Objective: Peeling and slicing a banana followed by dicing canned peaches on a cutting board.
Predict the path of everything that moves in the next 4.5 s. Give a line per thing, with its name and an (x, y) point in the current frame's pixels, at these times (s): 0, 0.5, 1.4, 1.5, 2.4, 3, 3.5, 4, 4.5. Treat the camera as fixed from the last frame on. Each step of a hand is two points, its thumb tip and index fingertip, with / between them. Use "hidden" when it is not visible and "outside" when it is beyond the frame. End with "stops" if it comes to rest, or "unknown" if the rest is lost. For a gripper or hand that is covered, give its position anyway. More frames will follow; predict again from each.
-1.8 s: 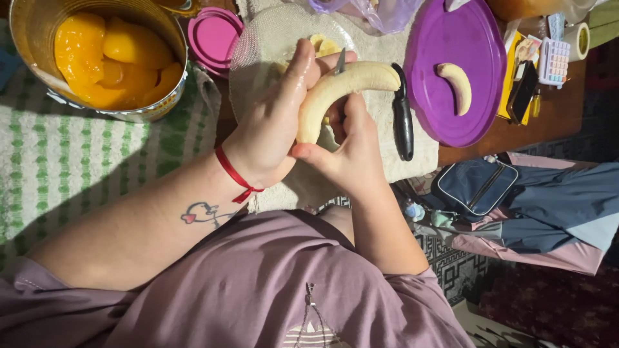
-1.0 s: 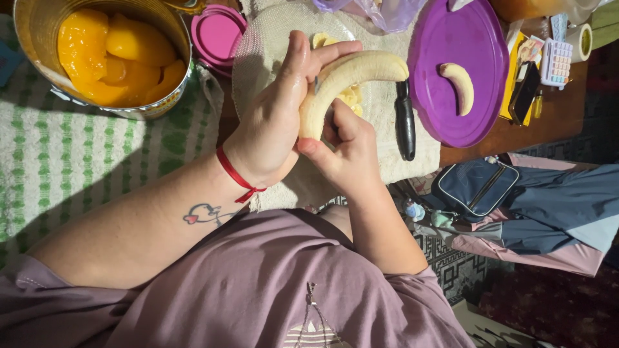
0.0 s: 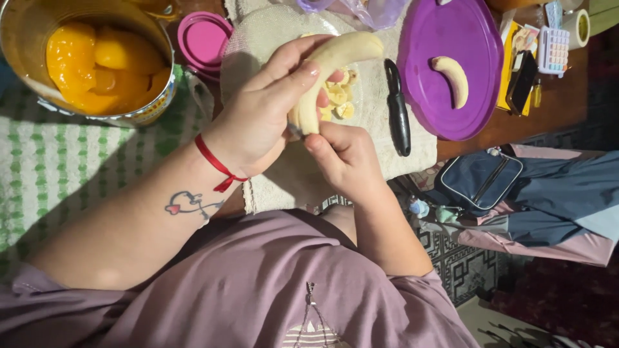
peeled banana: (327, 63) (334, 86) (328, 98) (328, 99) (327, 107) (326, 107) (324, 112) (318, 116) (315, 121)
small paring knife: (298, 132) (396, 85) (366, 82) (359, 96) (358, 100) (353, 102) (344, 107) (337, 110) (328, 117)
left hand: (314, 70)/(330, 39) (322, 87)/(346, 71) (319, 98)/(339, 86) (319, 98)/(338, 85) (323, 102)/(346, 90) (322, 105)/(329, 97) (319, 110)/(320, 100) (310, 128)/(315, 102) (312, 136)/(310, 108)
right hand: (310, 139)/(331, 158) (371, 108)/(378, 105) (359, 108)/(336, 99) (361, 108)/(352, 134) (360, 112)/(324, 94) (350, 118)/(323, 109) (343, 121)/(315, 119) (335, 127)/(316, 133) (329, 132)/(313, 139)

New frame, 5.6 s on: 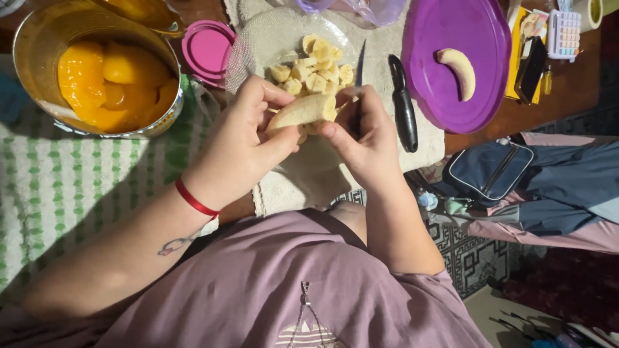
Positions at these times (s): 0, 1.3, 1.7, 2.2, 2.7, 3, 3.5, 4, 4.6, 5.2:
small paring knife: (357, 89) (331, 94) (330, 101) (325, 98) (332, 108) (324, 102) (329, 109) (332, 102) (330, 109) (321, 111)
right hand: (322, 127)/(338, 104) (322, 123)/(313, 114) (333, 119)/(326, 140) (316, 128)/(307, 115) (325, 131)/(313, 112) (318, 131)/(306, 117) (320, 130)/(310, 114) (323, 133)/(312, 115) (330, 126)/(318, 142) (324, 127)/(328, 156)

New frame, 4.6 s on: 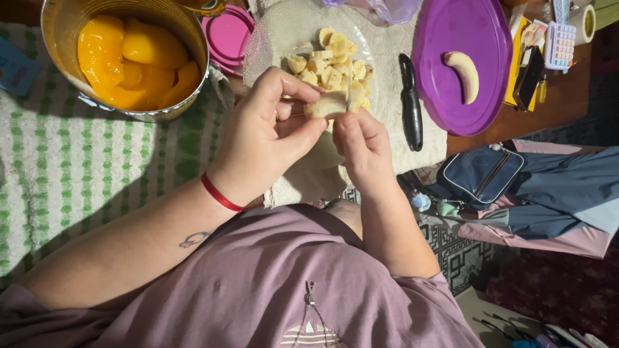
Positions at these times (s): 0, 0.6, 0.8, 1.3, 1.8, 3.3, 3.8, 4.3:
peeled banana: (467, 72) (467, 72) (467, 72) (467, 72) (467, 72) (469, 65) (454, 64) (434, 128)
small paring knife: (348, 102) (338, 104) (347, 103) (335, 101) (339, 98) (491, 60) (470, 66) (404, 118)
left hand: (323, 121)/(311, 99) (326, 123)/(312, 103) (324, 123)/(316, 102) (328, 124)/(319, 104) (333, 127)/(324, 106) (302, 72)/(308, 59) (318, 75)/(321, 60) (373, 131)/(387, 94)
right hand: (347, 119)/(333, 135) (342, 120)/(342, 150) (342, 125)/(324, 110) (339, 123)/(333, 144) (336, 127)/(321, 122) (467, 67)/(494, 55) (454, 80)/(466, 81) (392, 129)/(404, 107)

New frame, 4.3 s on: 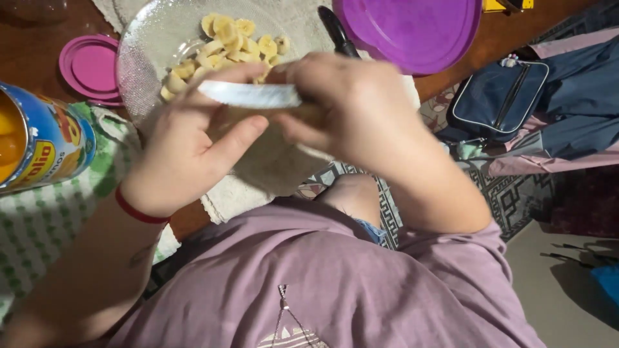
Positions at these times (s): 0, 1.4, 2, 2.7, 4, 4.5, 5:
peeled banana: (271, 111) (206, 88) (204, 91) (180, 99) (145, 101) (167, 82) (182, 82)
small paring knife: (285, 96) (298, 62) (283, 87) (254, 99) (212, 130) (213, 157) (286, 61)
left hand: (260, 122)/(263, 73) (212, 116)/(236, 68) (215, 116)/(239, 76) (179, 104)/(224, 68) (80, 94)/(185, 119) (177, 94)/(206, 57) (187, 90)/(218, 57)
right hand: (277, 112)/(278, 84) (279, 92)/(280, 70) (267, 99)/(272, 77) (219, 170)/(252, 102) (209, 165)/(236, 141) (214, 157)/(253, 157) (262, 99)/(297, 89)

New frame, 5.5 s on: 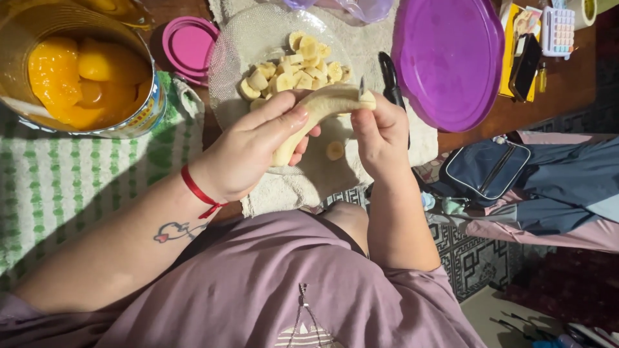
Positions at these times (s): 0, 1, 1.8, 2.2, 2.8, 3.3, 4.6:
peeled banana: (315, 106) (311, 112) (313, 114) (312, 115) (311, 120) (310, 120) (292, 89)
small paring knife: (363, 94) (355, 88) (338, 93) (341, 93) (336, 105) (327, 109) (365, 92)
left hand: (304, 113)/(322, 114) (303, 116)/(326, 102) (309, 119)/(325, 122) (306, 117)/(316, 106) (303, 136)/(305, 107) (305, 135)/(306, 109) (299, 101)/(298, 65)
right hand: (360, 109)/(341, 112) (342, 118)/(332, 93) (333, 123)/(317, 120) (332, 129)/(317, 105) (326, 116)/(326, 147) (322, 123)/(323, 144) (333, 114)/(368, 117)

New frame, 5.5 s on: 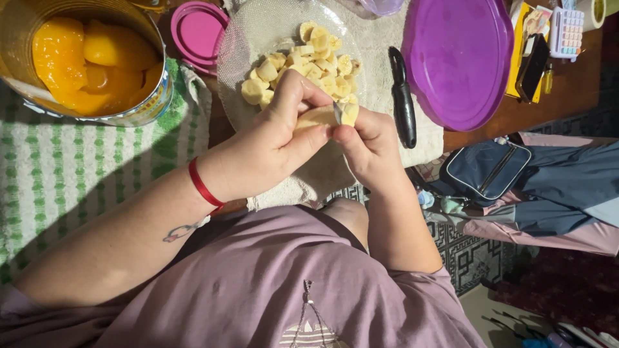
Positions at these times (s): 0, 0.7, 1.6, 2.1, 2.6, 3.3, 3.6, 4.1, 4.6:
peeled banana: (319, 117) (321, 119) (315, 120) (318, 125) (312, 122) (305, 95) (312, 89) (326, 94) (330, 95)
small paring knife: (339, 115) (340, 100) (329, 116) (323, 111) (344, 105) (347, 109) (350, 109) (363, 108) (364, 95)
left hand: (331, 126)/(323, 104) (323, 128)/(322, 106) (312, 132)/(323, 98) (311, 140)/(328, 95) (311, 129)/(316, 105) (307, 104)/(321, 69) (315, 103)/(326, 50) (328, 112)/(327, 74) (318, 104)/(319, 77)
right hand: (341, 131)/(332, 138) (331, 134)/(320, 122) (327, 132)/(316, 135) (322, 144)/(313, 134) (328, 138)/(338, 132) (357, 94)/(352, 146) (315, 128)/(323, 111) (326, 113)/(342, 96) (336, 128)/(354, 116)

